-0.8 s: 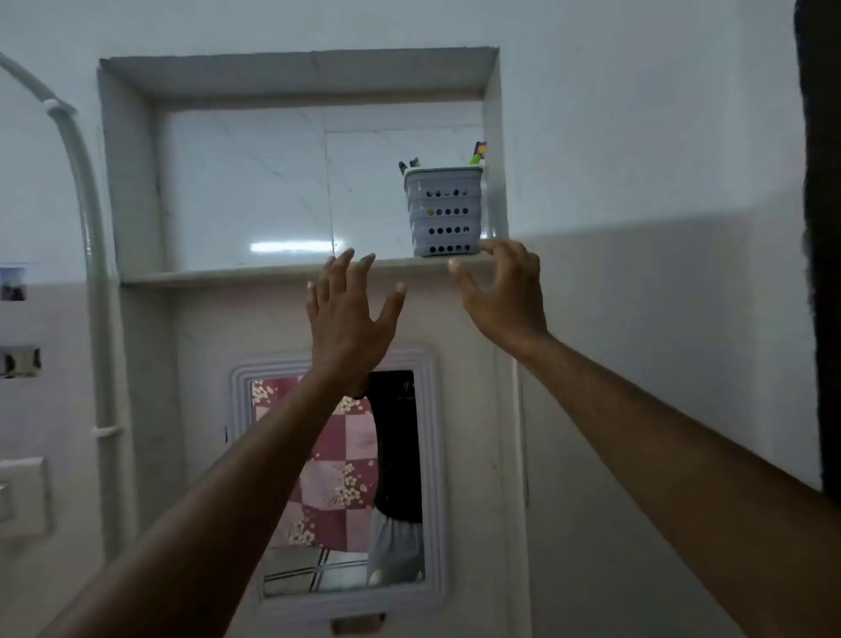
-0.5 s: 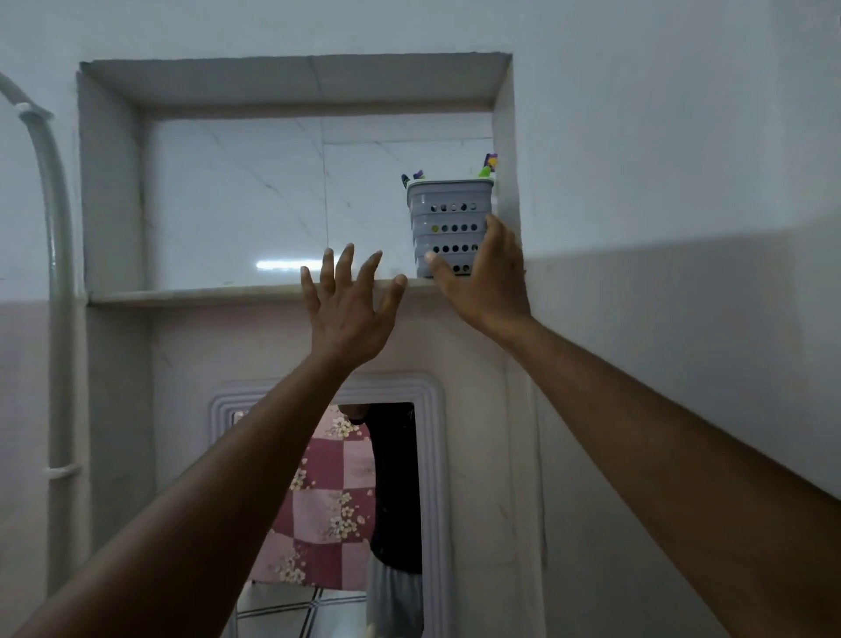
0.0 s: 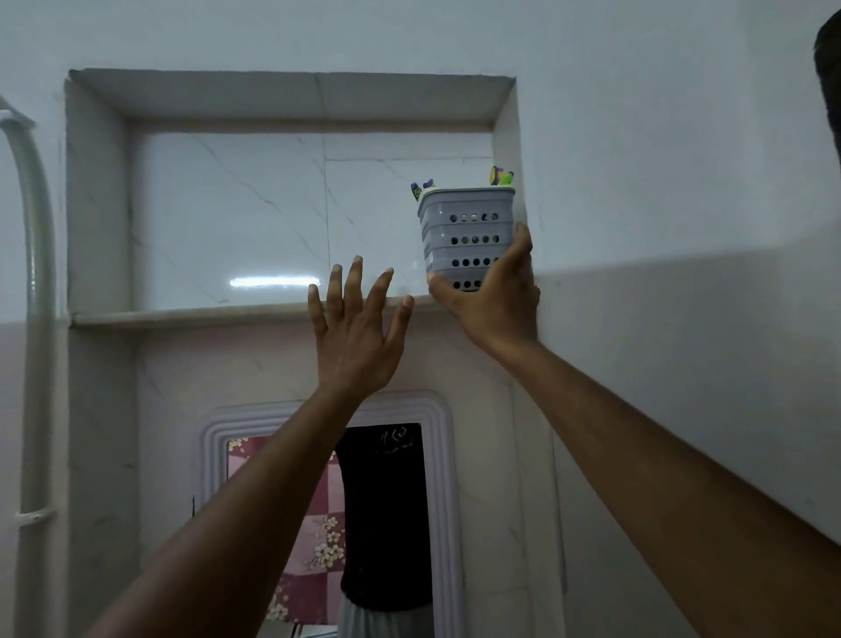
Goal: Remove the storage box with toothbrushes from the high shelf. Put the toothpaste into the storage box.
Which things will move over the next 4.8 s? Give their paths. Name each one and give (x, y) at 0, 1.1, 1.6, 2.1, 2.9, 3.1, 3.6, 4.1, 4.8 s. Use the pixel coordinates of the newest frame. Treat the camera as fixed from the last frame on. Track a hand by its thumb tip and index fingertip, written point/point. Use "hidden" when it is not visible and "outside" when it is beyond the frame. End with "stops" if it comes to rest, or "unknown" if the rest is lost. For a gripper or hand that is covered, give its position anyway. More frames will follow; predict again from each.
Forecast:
gray perforated toothbrush storage box: (468, 238) outside outside outside outside outside outside outside outside
left hand: (405, 303)/(386, 270) outside outside outside outside outside outside outside outside
right hand: (429, 276)/(518, 222) outside outside outside outside outside outside outside outside

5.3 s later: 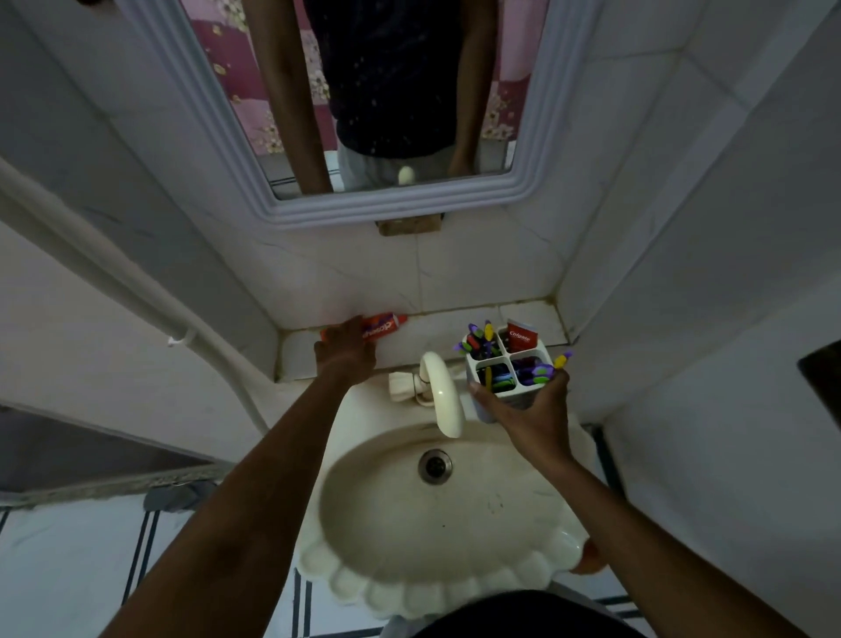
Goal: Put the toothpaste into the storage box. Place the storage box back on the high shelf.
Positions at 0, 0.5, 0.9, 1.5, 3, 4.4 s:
gray perforated toothbrush storage box: (509, 370) (505, 365) (501, 367) (503, 369) (616, 255) hidden
red and purple Colgate toothpaste tube: (520, 339) (518, 334) (521, 345) (532, 353) (725, 170) hidden
orange-red toothpaste tube: (371, 328) (382, 326) (438, 312) (498, 372) (621, 187) hidden
left hand: (373, 345)/(357, 320) (373, 332)/(367, 327) (427, 309)/(417, 299) (483, 343)/(481, 334) (489, 207)/(447, 163) unknown
right hand: (474, 391)/(530, 365) (469, 385)/(528, 357) (460, 406)/(528, 364) (465, 408)/(532, 360) (573, 252)/(679, 192) unknown

